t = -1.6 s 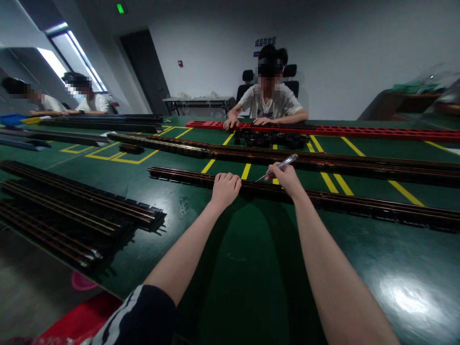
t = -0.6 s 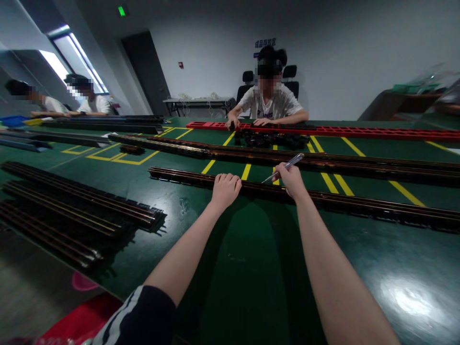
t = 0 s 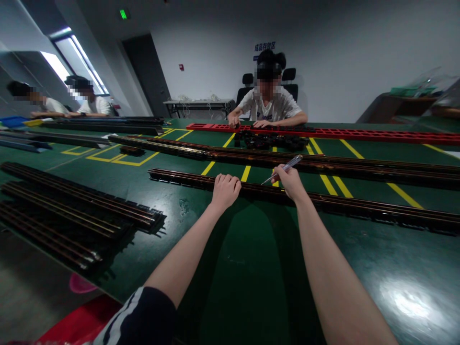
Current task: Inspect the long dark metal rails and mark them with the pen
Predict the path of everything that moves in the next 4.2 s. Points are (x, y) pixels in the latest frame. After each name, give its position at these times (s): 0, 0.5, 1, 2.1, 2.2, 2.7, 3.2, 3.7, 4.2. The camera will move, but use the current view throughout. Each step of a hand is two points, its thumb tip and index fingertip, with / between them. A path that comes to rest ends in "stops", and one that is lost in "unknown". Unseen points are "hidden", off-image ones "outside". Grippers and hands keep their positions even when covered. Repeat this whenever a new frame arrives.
long dark metal rail: (311, 201) (311, 202) (305, 199) stops
left hand: (239, 181)/(240, 184) (236, 179)/(238, 184) (228, 176)/(231, 181) (246, 182)/(245, 186) stops
right hand: (272, 167)/(274, 175) (268, 165)/(273, 174) (260, 170)/(264, 177) (269, 169)/(271, 177) (270, 170)/(272, 177) (273, 171)/(271, 177) (276, 170)/(275, 177) (281, 170)/(279, 176) (280, 168)/(280, 176)

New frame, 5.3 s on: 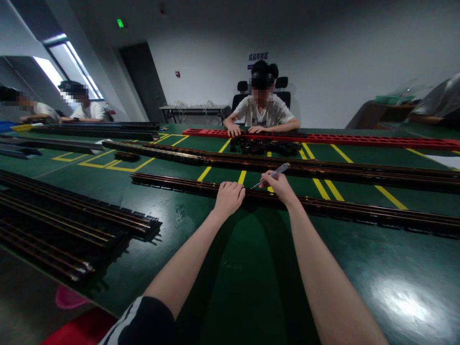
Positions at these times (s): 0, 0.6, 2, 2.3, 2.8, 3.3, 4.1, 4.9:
silver marking pen: (272, 175) (272, 177) (286, 178) (290, 176) (290, 176) (285, 178) (295, 178) (305, 178)
left hand: (244, 188)/(244, 190) (244, 188)/(244, 191) (252, 187)/(252, 189) (255, 187)/(254, 191) (254, 187)/(254, 192) (249, 185)/(248, 190) (264, 192)/(261, 192) (264, 191)/(261, 193)
right hand: (259, 174)/(262, 181) (260, 174)/(262, 182) (275, 175)/(275, 183) (279, 174)/(279, 182) (275, 172)/(278, 183) (272, 174)/(274, 184) (283, 176)/(283, 185) (292, 176)/(292, 185)

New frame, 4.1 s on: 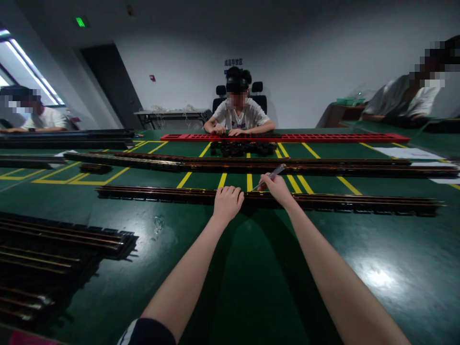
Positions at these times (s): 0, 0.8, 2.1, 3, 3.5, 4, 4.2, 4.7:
long dark metal rail: (259, 198) (259, 199) (252, 198) (247, 198) (246, 198) (247, 199) (247, 198) (243, 198)
left hand: (243, 192)/(241, 192) (243, 191)/(242, 193) (239, 190)/(240, 192) (234, 188)/(235, 193) (233, 188)/(236, 193) (233, 188)/(235, 194) (233, 188)/(235, 194) (229, 188)/(230, 191)
right hand: (259, 175)/(260, 183) (268, 175)/(268, 183) (255, 174)/(258, 183) (253, 175)/(254, 183) (262, 174)/(263, 183) (267, 174)/(268, 182) (268, 175)/(267, 182) (262, 174)/(263, 183)

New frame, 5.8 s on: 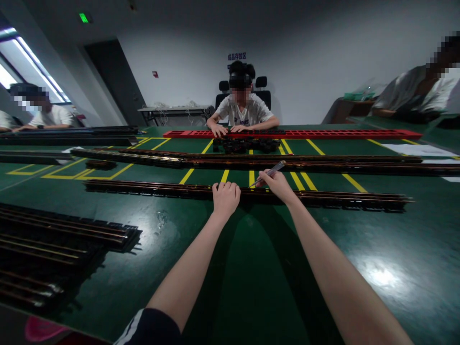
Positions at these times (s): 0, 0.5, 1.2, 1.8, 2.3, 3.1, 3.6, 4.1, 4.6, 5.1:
silver marking pen: (270, 172) (277, 173) (282, 172) (283, 171) (282, 171) (275, 171) (258, 176) (268, 173) stops
long dark metal rail: (237, 194) (237, 194) (237, 194) (236, 193) (236, 194) (227, 193) (222, 192) stops
right hand: (256, 171)/(258, 181) (264, 171)/(265, 180) (273, 172)/(271, 179) (272, 169)/(273, 179) (272, 170)/(272, 178) (262, 169)/(264, 179) (248, 175)/(249, 183) (256, 172)/(256, 180) (260, 172)/(259, 180) (262, 172)/(260, 179)

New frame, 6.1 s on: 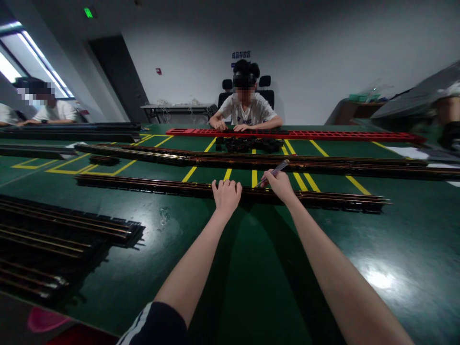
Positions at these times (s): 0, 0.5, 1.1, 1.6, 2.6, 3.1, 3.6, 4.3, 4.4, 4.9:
long dark metal rail: (218, 191) (216, 191) (213, 190) (214, 191) (213, 190) (213, 191) (206, 190) (205, 190) stops
left hand: (239, 182)/(238, 187) (238, 181)/(237, 188) (234, 181)/(233, 186) (241, 184)/(240, 187) (248, 183)/(247, 189) (246, 183)/(246, 190) (238, 182)/(239, 189) (236, 182)/(238, 189) (235, 182)/(237, 189) (231, 182)/(233, 188)

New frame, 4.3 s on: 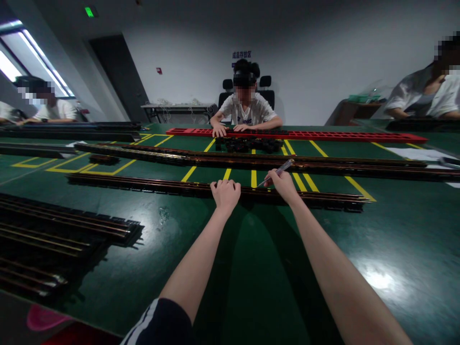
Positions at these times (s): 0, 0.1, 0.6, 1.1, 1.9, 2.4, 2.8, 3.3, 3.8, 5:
long dark metal rail: (204, 190) (203, 190) (201, 190) (201, 190) (200, 190) (195, 189) (190, 189) stops
left hand: (236, 182)/(238, 189) (234, 182)/(236, 189) (231, 181)/(233, 188) (235, 181)/(236, 187) (248, 184)/(245, 189) (239, 182)/(239, 189) (234, 182)/(235, 188) (234, 182)/(235, 189) (234, 182)/(235, 189) (254, 187)/(253, 188)

